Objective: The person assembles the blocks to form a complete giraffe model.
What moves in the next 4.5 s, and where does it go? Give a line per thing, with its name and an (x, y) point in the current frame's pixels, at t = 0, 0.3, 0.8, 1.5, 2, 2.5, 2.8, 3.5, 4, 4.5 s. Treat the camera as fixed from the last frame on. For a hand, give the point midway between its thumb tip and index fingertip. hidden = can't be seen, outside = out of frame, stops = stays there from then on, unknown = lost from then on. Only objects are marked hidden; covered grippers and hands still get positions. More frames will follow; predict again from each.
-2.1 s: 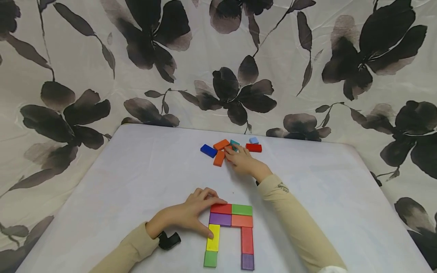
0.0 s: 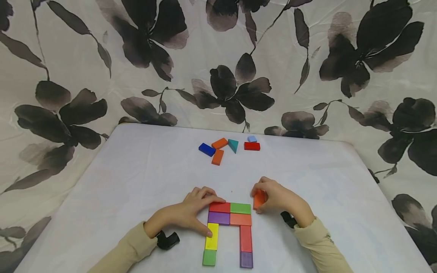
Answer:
orange rectangular block: (217, 157) (217, 157) (217, 157) (217, 157) (217, 156) (218, 156) (226, 152) (261, 160) (259, 181) (257, 184)
right hand: (247, 203) (245, 205) (244, 204) (236, 160) (211, 157) (210, 157) (218, 153) (253, 161) (251, 182) (250, 184)

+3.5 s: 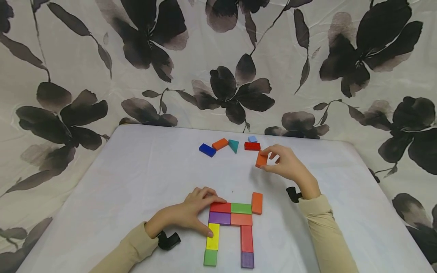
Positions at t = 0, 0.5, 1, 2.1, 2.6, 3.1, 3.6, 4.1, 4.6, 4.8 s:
orange rectangular block: (262, 160) (260, 182) (257, 184) stops
red rectangular block: (252, 146) (252, 146) (252, 146) (252, 146) (252, 146) (250, 147) (252, 154) (254, 163) (255, 169) (256, 169)
right hand: (253, 161) (252, 182) (250, 184) (251, 184) (251, 170) (248, 148) (246, 155) (247, 163) (249, 168) (249, 168)

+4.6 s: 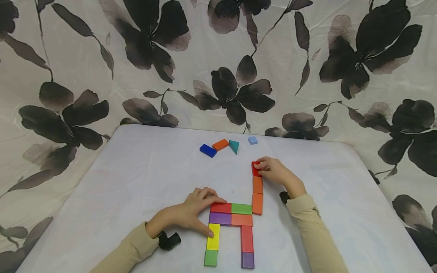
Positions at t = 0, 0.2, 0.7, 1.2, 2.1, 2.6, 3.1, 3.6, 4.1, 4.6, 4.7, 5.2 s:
dark blue rectangular block: (208, 150) (208, 150) (208, 150) (208, 150) (208, 150) (207, 151) (205, 154) (211, 168) (231, 151) (256, 151) (256, 153) (256, 155)
right hand: (250, 168) (249, 169) (250, 169) (250, 168) (240, 156) (205, 148) (200, 153) (204, 169) (223, 152) (246, 150) stops

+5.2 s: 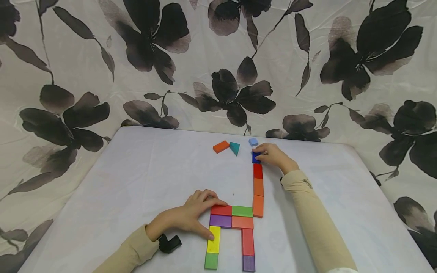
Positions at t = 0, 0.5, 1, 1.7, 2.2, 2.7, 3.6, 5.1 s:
right hand: (247, 154) (249, 154) (250, 156) (250, 156) (249, 141) (250, 146) (252, 150) (229, 147)

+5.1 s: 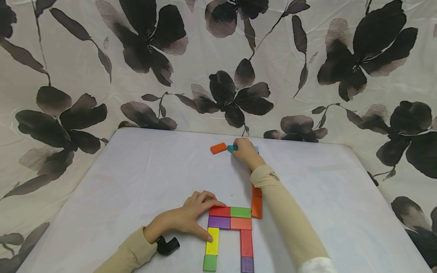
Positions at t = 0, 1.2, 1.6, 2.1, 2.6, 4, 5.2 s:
teal triangular block: (232, 149) (265, 151) stops
orange rectangular block: (218, 149) (218, 149) (218, 149) (218, 149) (218, 149) (218, 149) (195, 204)
right hand: (227, 148) (260, 149) (259, 149) (258, 144) (252, 155) (236, 235) unknown

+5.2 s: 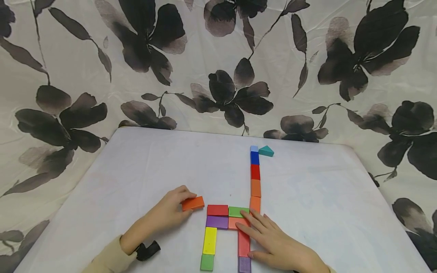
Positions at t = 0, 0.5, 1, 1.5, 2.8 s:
orange rectangular block: (193, 204) (195, 214) (197, 213) hidden hidden
left hand: (188, 202) (189, 213) (198, 209) (213, 209) unknown

